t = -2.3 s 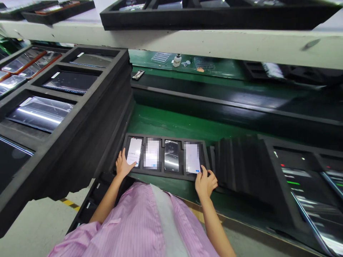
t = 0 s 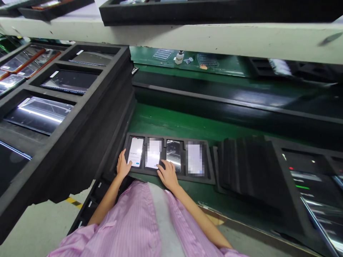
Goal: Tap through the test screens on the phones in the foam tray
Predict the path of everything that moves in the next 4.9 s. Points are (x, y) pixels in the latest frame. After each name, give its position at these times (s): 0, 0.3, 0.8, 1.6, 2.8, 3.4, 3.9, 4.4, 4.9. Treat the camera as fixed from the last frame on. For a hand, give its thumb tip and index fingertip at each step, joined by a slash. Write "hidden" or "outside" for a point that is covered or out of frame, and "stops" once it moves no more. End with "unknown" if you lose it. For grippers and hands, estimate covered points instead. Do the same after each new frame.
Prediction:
right hand: (159, 170)/(156, 166) (182, 171)/(181, 166) (194, 174)/(196, 169) (144, 169)/(142, 165) unknown

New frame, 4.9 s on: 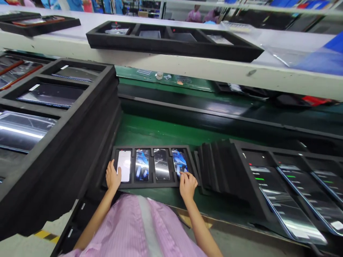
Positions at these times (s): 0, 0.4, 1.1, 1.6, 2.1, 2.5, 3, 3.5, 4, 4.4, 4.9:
left hand: (117, 167)/(112, 160) (118, 171)/(113, 161) (117, 171)/(113, 161) (124, 169)/(122, 161) (122, 170)/(122, 163) (121, 172)/(122, 166) (116, 173)/(117, 167) (118, 173)/(112, 161) (116, 177)/(110, 162) (115, 180)/(110, 163) (115, 180)/(110, 163)
right hand: (182, 176)/(179, 174) (159, 173)/(155, 172) (158, 165)/(157, 160) (159, 164)/(168, 157) (156, 162)/(166, 154) (184, 167)/(182, 165) (164, 166)/(162, 168) (145, 171)/(141, 169) (144, 174)/(141, 171) (131, 176)/(128, 173) (129, 175)/(126, 172)

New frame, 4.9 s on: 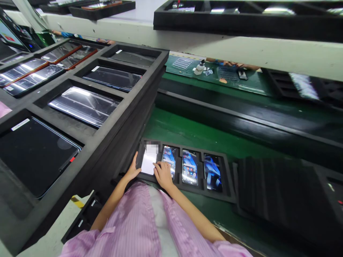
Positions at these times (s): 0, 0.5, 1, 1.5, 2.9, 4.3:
right hand: (155, 168)/(152, 165) (159, 169)/(156, 166) (166, 175)/(161, 172) (188, 183)/(183, 178) (218, 178)/(227, 175) (204, 188)/(206, 181)

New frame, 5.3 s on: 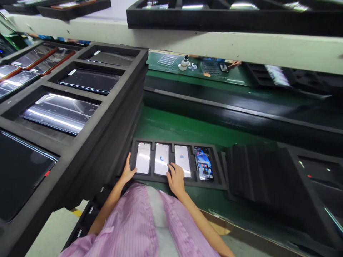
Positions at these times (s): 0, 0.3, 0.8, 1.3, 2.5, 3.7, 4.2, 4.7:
right hand: (168, 173)/(166, 166) (155, 171)/(152, 167) (150, 171)/(148, 166) (151, 170)/(149, 165) (151, 170)/(149, 165) (174, 174)/(168, 169) (186, 178)/(184, 171) (199, 177)/(200, 171)

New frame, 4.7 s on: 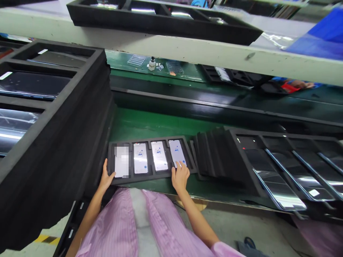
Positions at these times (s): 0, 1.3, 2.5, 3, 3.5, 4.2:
right hand: (174, 168)/(175, 162) (129, 172)/(126, 168) (128, 174)/(128, 168) unknown

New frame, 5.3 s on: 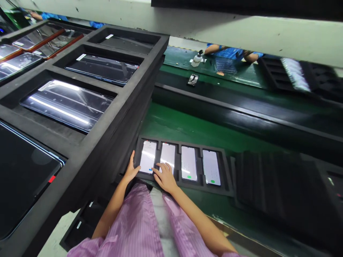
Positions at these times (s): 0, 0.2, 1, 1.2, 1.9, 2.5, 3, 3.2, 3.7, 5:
left hand: (139, 166)/(134, 151) (139, 166)/(134, 150) (161, 178)/(166, 170) (161, 176)/(165, 168) (161, 174)/(165, 165) (162, 173)/(164, 165) (161, 173)/(164, 166) (161, 173)/(163, 169) (160, 173)/(164, 167) (186, 182)/(187, 173)
right hand: (155, 174)/(151, 170) (160, 175)/(155, 171) (178, 177)/(172, 172) (178, 177)/(172, 171) (175, 175)/(171, 168) (172, 173)/(169, 167) (175, 177)/(171, 171) (176, 176)/(173, 170) (175, 176)/(172, 170) (203, 183)/(198, 175)

